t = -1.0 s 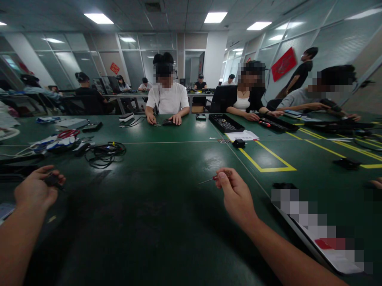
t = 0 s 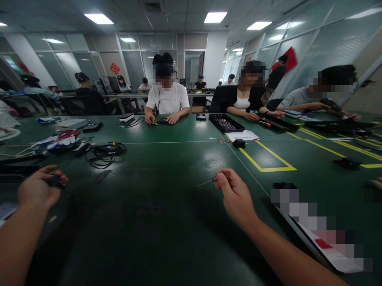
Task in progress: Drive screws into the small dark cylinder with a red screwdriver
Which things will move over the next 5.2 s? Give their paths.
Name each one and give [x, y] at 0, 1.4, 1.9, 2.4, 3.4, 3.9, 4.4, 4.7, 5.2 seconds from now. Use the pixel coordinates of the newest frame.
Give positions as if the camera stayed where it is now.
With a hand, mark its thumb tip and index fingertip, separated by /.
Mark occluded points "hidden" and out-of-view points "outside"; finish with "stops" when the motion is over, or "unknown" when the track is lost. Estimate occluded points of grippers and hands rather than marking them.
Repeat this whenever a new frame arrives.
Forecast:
small red screwdriver: [213, 180] [212, 181] [212, 181] [212, 181] [216, 186] [214, 179] [212, 177] [209, 181] [210, 179]
small dark cylinder: [54, 181] [55, 181] [55, 181] [59, 180] [186, 175] [193, 182] [193, 180] [191, 178] [191, 178]
left hand: [56, 177]/[54, 168] [56, 176]/[55, 168] [58, 175]/[56, 168] [61, 172]/[62, 169] [187, 185]/[193, 171] [196, 186]/[200, 176] [197, 186]/[200, 175] [195, 183]/[197, 171] [195, 184]/[198, 173]
right hand: [218, 173]/[214, 176] [217, 173]/[214, 177] [218, 174]/[213, 177] [217, 174]/[213, 177] [213, 176]/[215, 185] [220, 174]/[215, 174] [217, 174]/[214, 173] [211, 185]/[206, 182] [217, 178]/[212, 180]

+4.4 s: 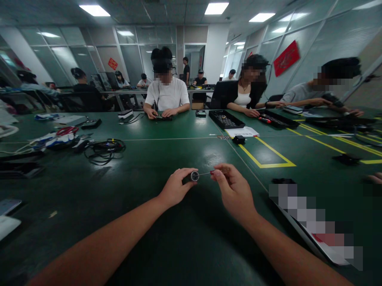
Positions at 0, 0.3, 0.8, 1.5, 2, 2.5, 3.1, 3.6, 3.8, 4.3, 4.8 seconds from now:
right hand: [215, 170]/[213, 169] [209, 180]/[205, 178] [215, 174]/[210, 176] [216, 171]/[212, 168] [218, 169]/[213, 170] [220, 167]/[213, 173] [221, 165]/[216, 169] [221, 163]/[218, 168] [220, 164]/[216, 168] [222, 163]/[214, 172] [220, 165]/[215, 166]

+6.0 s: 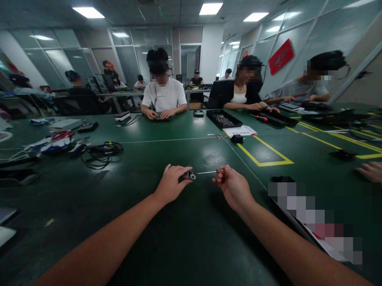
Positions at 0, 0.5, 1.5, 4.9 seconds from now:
small red screwdriver: [214, 171] [220, 163] [221, 163] [216, 168]
left hand: [190, 180]/[193, 169] [193, 181]/[195, 173] [194, 180]/[195, 179] unknown
right hand: [222, 163]/[221, 170] [229, 159]/[227, 161] [231, 159]/[229, 161] [224, 161]/[222, 164]

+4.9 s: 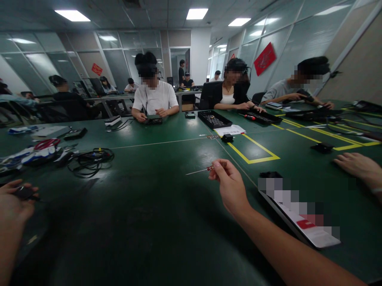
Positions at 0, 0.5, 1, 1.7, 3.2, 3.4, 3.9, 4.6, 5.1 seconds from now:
small red screwdriver: [207, 169] [206, 169] [206, 170] [204, 174] [199, 175] [199, 174] [198, 180] [198, 179] [199, 177]
small dark cylinder: hidden hidden hidden [168, 174] [180, 178] stops
right hand: [213, 161]/[212, 165] [213, 162]/[211, 166] [212, 162]/[211, 166] [207, 163]/[206, 166] [203, 172]/[201, 170] [203, 172]/[201, 170] [203, 175]/[198, 175] [203, 172]/[198, 177] [204, 172]/[200, 170]

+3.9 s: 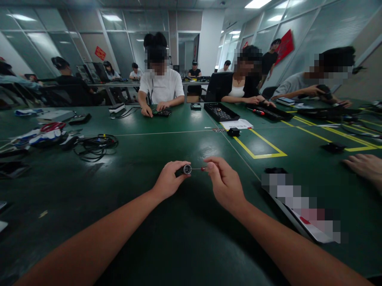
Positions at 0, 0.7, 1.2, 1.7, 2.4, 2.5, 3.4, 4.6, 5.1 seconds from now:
small red screwdriver: [203, 169] [204, 168] [204, 166] [210, 162] [205, 164] stops
right hand: [209, 164]/[203, 164] [210, 161]/[203, 166] [210, 162]/[206, 160] [218, 154]/[214, 159] [212, 160]/[207, 159] [213, 160]/[208, 159] [211, 158]/[206, 163] [213, 156]/[210, 158] [214, 156]/[209, 162]

